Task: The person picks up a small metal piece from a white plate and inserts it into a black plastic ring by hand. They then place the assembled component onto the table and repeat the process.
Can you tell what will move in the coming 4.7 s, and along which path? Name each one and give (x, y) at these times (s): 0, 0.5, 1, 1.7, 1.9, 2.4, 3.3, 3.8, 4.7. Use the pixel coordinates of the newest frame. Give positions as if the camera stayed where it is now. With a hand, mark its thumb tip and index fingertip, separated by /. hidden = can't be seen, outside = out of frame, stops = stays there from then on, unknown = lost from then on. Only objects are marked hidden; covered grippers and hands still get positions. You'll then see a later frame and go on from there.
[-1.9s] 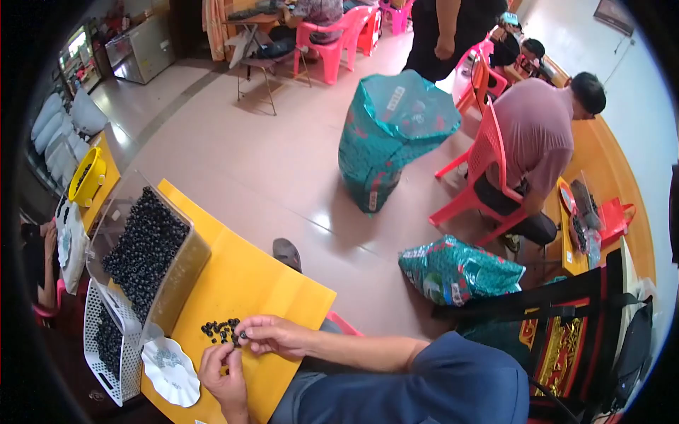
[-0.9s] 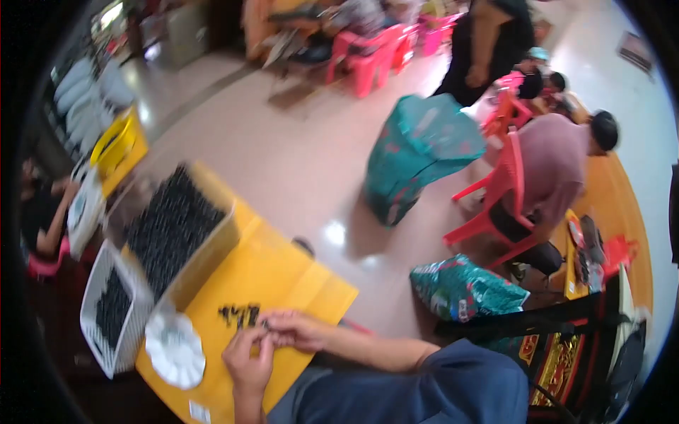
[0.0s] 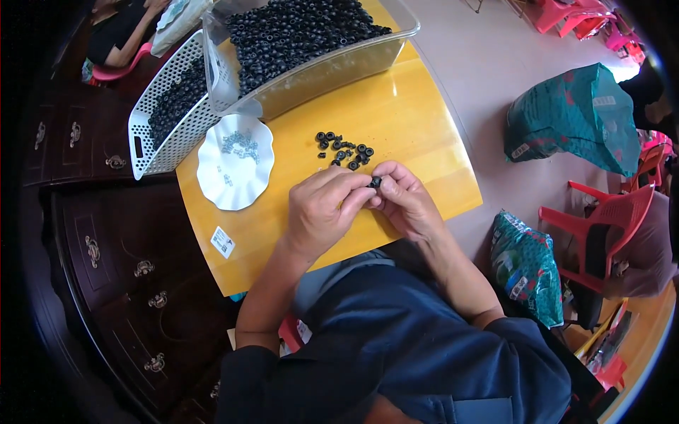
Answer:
black plastic ring: (375, 182) (374, 188) (372, 201) (372, 210) (375, 208) (307, 180) hidden hidden hidden
black plastic ring: hidden hidden hidden (342, 173) (342, 173) (342, 173) (342, 173) (350, 181) (364, 193)
left hand: (364, 188)/(364, 181) (368, 195)/(362, 187) (365, 215)/(375, 190) (375, 217)/(375, 204) (376, 218)/(376, 205) (309, 187)/(309, 174) (272, 177)/(273, 168) (343, 185)/(343, 174) (351, 187)/(356, 171)
right hand: (388, 179)/(378, 171) (381, 184)/(376, 178) (383, 199)/(384, 188) (381, 207)/(391, 194) (378, 202)/(390, 192) (378, 201)/(382, 193) (369, 198)/(372, 195) (370, 196)/(373, 195) (371, 190)/(363, 188)

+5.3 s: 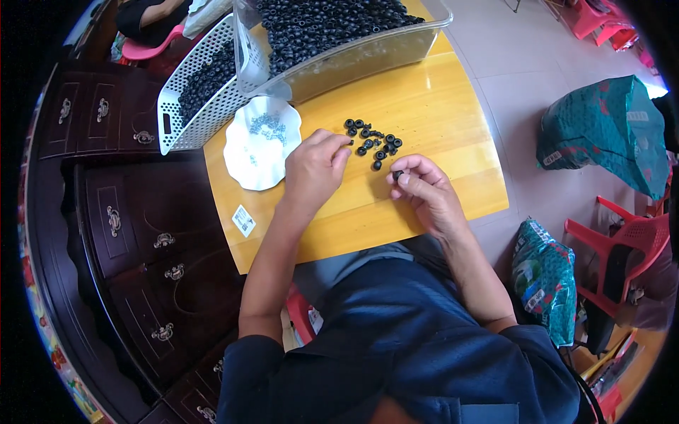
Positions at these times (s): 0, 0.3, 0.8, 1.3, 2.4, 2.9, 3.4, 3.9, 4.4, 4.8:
left hand: (344, 149)/(344, 141) (348, 150)/(349, 141) (369, 147)/(364, 136) (364, 147)/(362, 142) (393, 178)/(394, 170) (391, 175)/(391, 164) (392, 183)/(386, 175) (338, 166)/(338, 153) (347, 150)/(350, 143) (334, 162)/(334, 155)

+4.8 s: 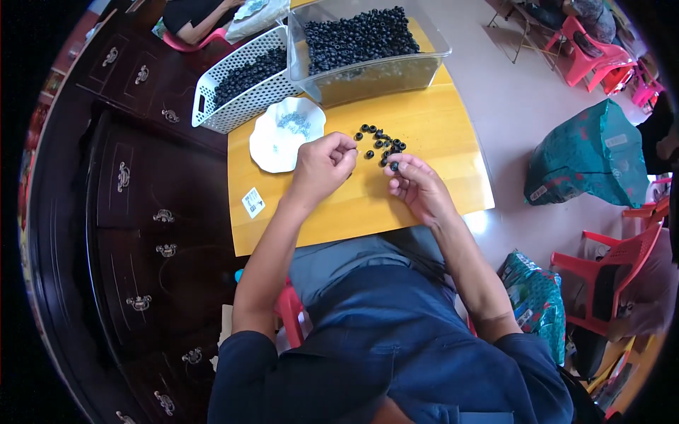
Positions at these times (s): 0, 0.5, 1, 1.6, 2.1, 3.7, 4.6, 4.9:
black plastic ring: (394, 166) (389, 226) (367, 241) (364, 247) (357, 263) (307, 203) hidden hidden
left hand: (349, 153)/(351, 147) (385, 231)/(386, 224) (357, 246)/(354, 243) (356, 254)/(355, 245) (355, 275)/(362, 258) (307, 210)/(305, 202) (256, 77)/(251, 64) (359, 158)/(356, 147)
right hand: (405, 162)/(393, 157) (401, 220)/(385, 212) (379, 240)/(369, 229) (375, 244)/(368, 233) (365, 262)/(370, 248) unknown

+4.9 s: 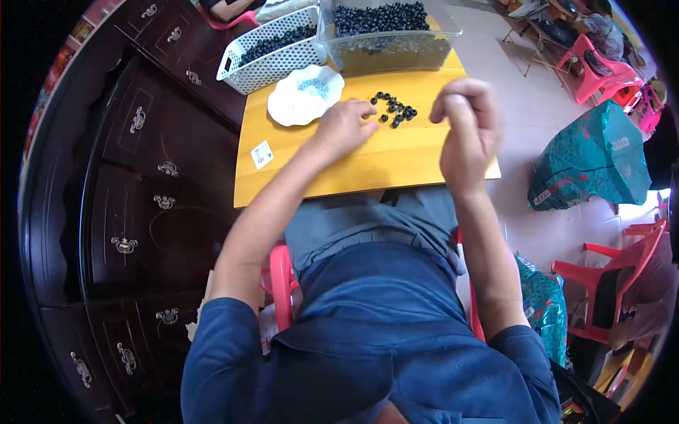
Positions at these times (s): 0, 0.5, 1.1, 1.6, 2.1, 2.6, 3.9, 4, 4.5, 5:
black plastic ring: (384, 118) hidden hidden (416, 122) (417, 121) (413, 119) (416, 118) (429, 113) (433, 111) (418, 116)
left hand: (372, 122)/(370, 112) (387, 121)/(385, 119) (392, 128)/(389, 134) (384, 110)/(387, 107) (397, 112)/(395, 110) (387, 104)/(384, 103) (399, 120)/(404, 109) (390, 111)/(394, 101) (398, 112)/(399, 111) (382, 119)/(381, 118)
right hand: (456, 100)/(452, 94) (417, 122)/(415, 117) (398, 137)/(400, 128) (422, 120)/(425, 118) (421, 121)/(420, 115) (417, 122)/(414, 113) (424, 122)/(418, 113) (435, 117)/(430, 108) (440, 115)/(434, 106) (425, 119)/(419, 111)

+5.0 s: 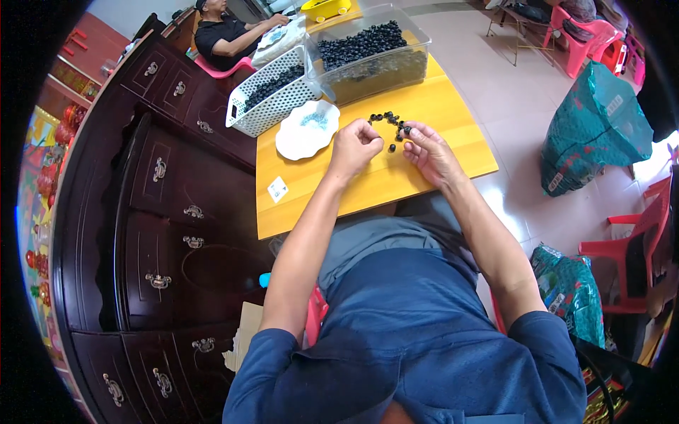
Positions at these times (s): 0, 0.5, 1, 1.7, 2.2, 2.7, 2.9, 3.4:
black plastic ring: (407, 129) (391, 144) (385, 149) (384, 151) (384, 156) (383, 165) (382, 167) (371, 153)
left hand: (378, 139)/(376, 138) (368, 146)/(371, 139) (373, 151)/(373, 144) (377, 152)/(376, 149) (378, 158)/(376, 153) (385, 174)/(390, 164) (384, 174)/(388, 167) (371, 162)/(375, 152)
right hand: (414, 131)/(408, 124) (398, 142)/(391, 138) (392, 148)/(387, 143) (391, 151)/(385, 145) (391, 153)/(386, 148) (391, 162)/(386, 150) (390, 165)/(385, 155) (389, 158)/(388, 154)

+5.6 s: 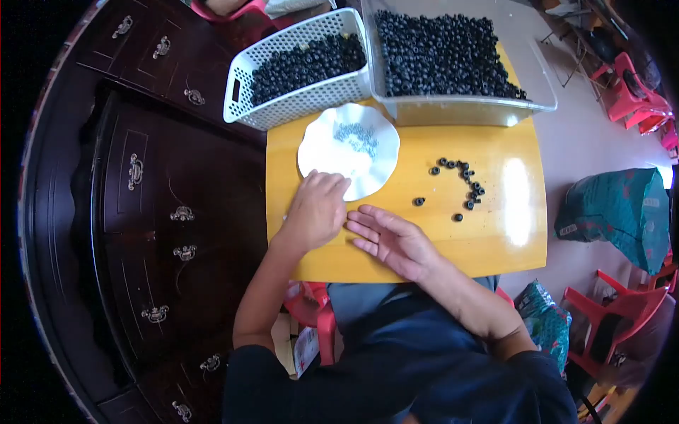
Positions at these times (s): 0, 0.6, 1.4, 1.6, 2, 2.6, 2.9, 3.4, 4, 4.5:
left hand: (342, 202)/(347, 184) (339, 214)/(349, 199) (412, 195)/(419, 187) (438, 190)/(447, 182) (449, 188)/(464, 176) (438, 197)/(452, 181) (436, 215)/(452, 198) (429, 217)/(439, 196) (404, 208)/(406, 186) (403, 210)/(407, 190)
right hand: (381, 214)/(362, 212) (362, 204)/(352, 198) (412, 219)/(388, 219) (416, 230)/(393, 230) (427, 228)/(405, 226) (444, 217)/(423, 211) (443, 218)/(425, 209) (436, 218)/(430, 209) (441, 200)/(443, 199) (440, 204)/(442, 196)

